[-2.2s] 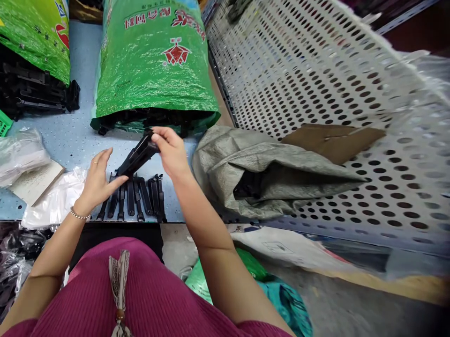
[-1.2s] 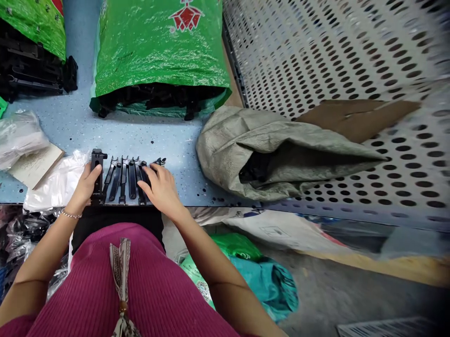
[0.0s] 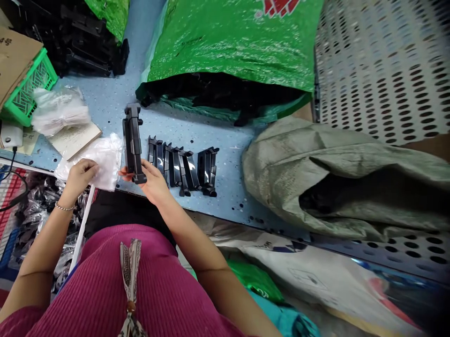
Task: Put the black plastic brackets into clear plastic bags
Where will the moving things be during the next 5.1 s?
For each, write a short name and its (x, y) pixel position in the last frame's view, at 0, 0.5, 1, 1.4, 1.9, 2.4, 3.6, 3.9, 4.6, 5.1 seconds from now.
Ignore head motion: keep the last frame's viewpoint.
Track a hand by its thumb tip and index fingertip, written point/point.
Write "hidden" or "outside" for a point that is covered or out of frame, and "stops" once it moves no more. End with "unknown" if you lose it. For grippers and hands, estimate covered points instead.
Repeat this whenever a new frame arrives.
black plastic bracket: (134, 143) (115, 144) (118, 144) (116, 149) (123, 175) (116, 180) hidden hidden hidden hidden
black plastic bracket: (156, 155) (156, 155) (156, 155) (156, 155) (156, 155) (156, 155) (145, 161) (146, 154) (108, 176) (107, 180)
clear plastic bag: hidden hidden hidden hidden (93, 164) (102, 170) (77, 178) hidden hidden hidden
clear plastic bag: hidden hidden hidden hidden hidden hidden hidden hidden (90, 165) (105, 173)
left hand: (99, 167)/(98, 171) (90, 167)/(93, 165) (102, 173)/(98, 166) (93, 170)/(100, 169) (85, 169)/(91, 153) (104, 193)/(119, 182) (87, 175)/(88, 174) (106, 166)/(103, 171) (89, 164)/(96, 152) (103, 196)/(117, 178)
right hand: (136, 162)/(131, 165) (115, 158)/(115, 163) (119, 160)/(118, 166) (117, 163)/(117, 168) (123, 193)/(125, 199) (120, 189)/(122, 196) (153, 171)/(157, 161) (149, 165)/(146, 160) (117, 184)/(113, 187) (113, 187)/(114, 190)

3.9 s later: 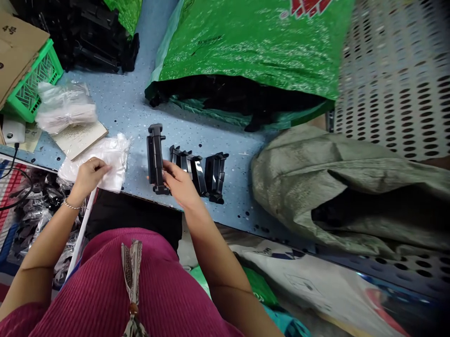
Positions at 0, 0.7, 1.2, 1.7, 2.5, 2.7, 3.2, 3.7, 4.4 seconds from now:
black plastic bracket: (157, 159) (116, 181) (116, 186) (101, 197) hidden hidden hidden hidden hidden
black plastic bracket: (178, 158) (178, 158) (178, 158) (178, 158) (178, 158) (174, 167) (144, 142) (127, 154) (134, 155)
clear plastic bag: hidden (94, 165) (110, 175) (102, 186) hidden hidden hidden hidden hidden
left hand: (110, 167)/(107, 171) (93, 164)/(101, 152) (107, 198)/(123, 181) (97, 214)/(104, 207) unknown
right hand: (156, 168)/(152, 162) (121, 186)/(118, 189) (118, 190)/(118, 192) (115, 190)/(114, 184) (180, 178)/(184, 164) (175, 181)/(181, 165) (139, 161)/(134, 159) (127, 165)/(123, 162) (134, 167)/(131, 165)

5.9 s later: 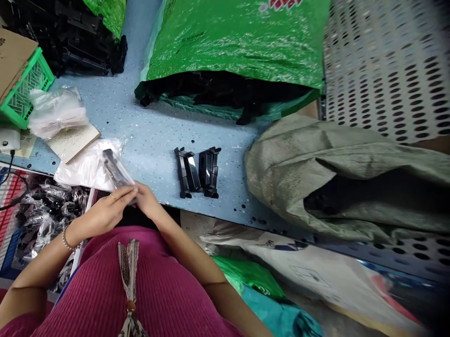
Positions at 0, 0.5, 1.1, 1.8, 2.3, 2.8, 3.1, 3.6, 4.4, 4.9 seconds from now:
black plastic bracket: (187, 171) (186, 171) (143, 163) (134, 147) (115, 152) (113, 180) (101, 182) hidden hidden hidden
black plastic bracket: (209, 171) (209, 171) (209, 171) (209, 171) (209, 171) (209, 171) (209, 171) (207, 176) (108, 152) (108, 183)
clear plastic bag: hidden hidden hidden hidden (94, 167) (97, 169) (100, 178) hidden hidden hidden
left hand: (122, 207)/(139, 187) (53, 215)/(54, 217) (106, 169)/(101, 171) (99, 166)/(94, 173) (83, 168)/(87, 168) (93, 183)/(104, 161) (105, 223)/(118, 206) (63, 186)/(59, 191) (87, 170)/(94, 169) (90, 174)/(100, 157)
right hand: (123, 188)/(123, 192) (193, 178)/(198, 166) (144, 175)/(142, 169) (134, 159)/(134, 160) (113, 161)/(113, 160) (117, 185)/(112, 189) (112, 204)/(105, 202) (205, 163)/(201, 163) (109, 160)/(107, 164) (115, 188)/(110, 194)

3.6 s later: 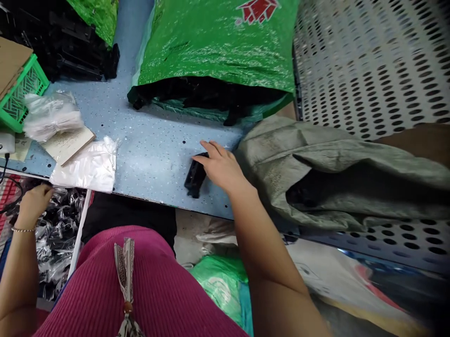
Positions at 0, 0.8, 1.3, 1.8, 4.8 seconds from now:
black plastic bracket: (197, 174) (105, 152) (106, 182) (108, 185) hidden
left hand: (58, 188)/(55, 193) (82, 172)/(89, 171) (85, 175)/(95, 158) (89, 188)/(93, 169) (174, 67)/(166, 55)
right hand: (196, 163)/(192, 163) (104, 161)/(102, 166) (111, 188)/(106, 195) (112, 189)/(107, 193) unknown

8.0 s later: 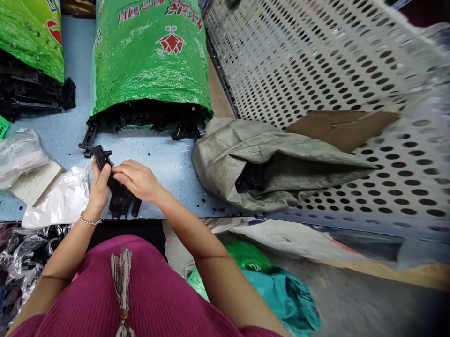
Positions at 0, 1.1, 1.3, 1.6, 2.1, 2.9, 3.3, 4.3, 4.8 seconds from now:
black plastic bracket: (105, 168) (134, 187) stops
black plastic bracket: (89, 138) (90, 143) (89, 156) (97, 173) (102, 174) (121, 185) stops
black plastic bracket: hidden hidden hidden hidden hidden (114, 140) (109, 170) (104, 177) (106, 184)
left hand: (106, 163)/(111, 159) (107, 178)/(107, 182) (74, 168)/(98, 164) (92, 162)/(104, 161) (101, 164)/(104, 155) (109, 168)/(111, 159) (118, 171)/(118, 159) (108, 173)/(105, 159) unknown
right hand: (117, 169)/(113, 167) (80, 145)/(81, 143) (95, 155)/(94, 155) (115, 180)/(110, 177) (108, 187)/(116, 195) (135, 141)/(127, 145) (129, 173)/(126, 180) (111, 194)/(119, 199) (149, 189)/(147, 177)

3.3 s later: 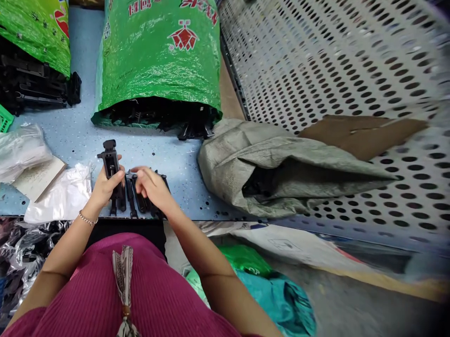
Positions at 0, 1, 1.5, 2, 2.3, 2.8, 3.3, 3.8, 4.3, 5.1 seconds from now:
black plastic bracket: (118, 200) (118, 200) (118, 200) (118, 200) (118, 200) (118, 200) (118, 200) (118, 200) (118, 200) (88, 192)
black plastic bracket: (112, 168) (107, 175) (109, 182) (111, 189) (109, 190) (76, 183) (82, 215) (83, 222) hidden hidden
clear plastic bag: hidden hidden hidden hidden hidden (68, 204) (62, 204) (65, 213) hidden hidden
left hand: (122, 170)/(122, 157) (112, 172)/(109, 157) unknown
right hand: (133, 172)/(129, 179) (114, 193)/(122, 198) (152, 189)/(150, 176) (114, 216)/(114, 203) (114, 212)/(113, 204) (85, 197)/(82, 196) (100, 218)/(89, 231) (97, 216)/(90, 236) (110, 211)/(109, 201) (99, 196)/(99, 192)

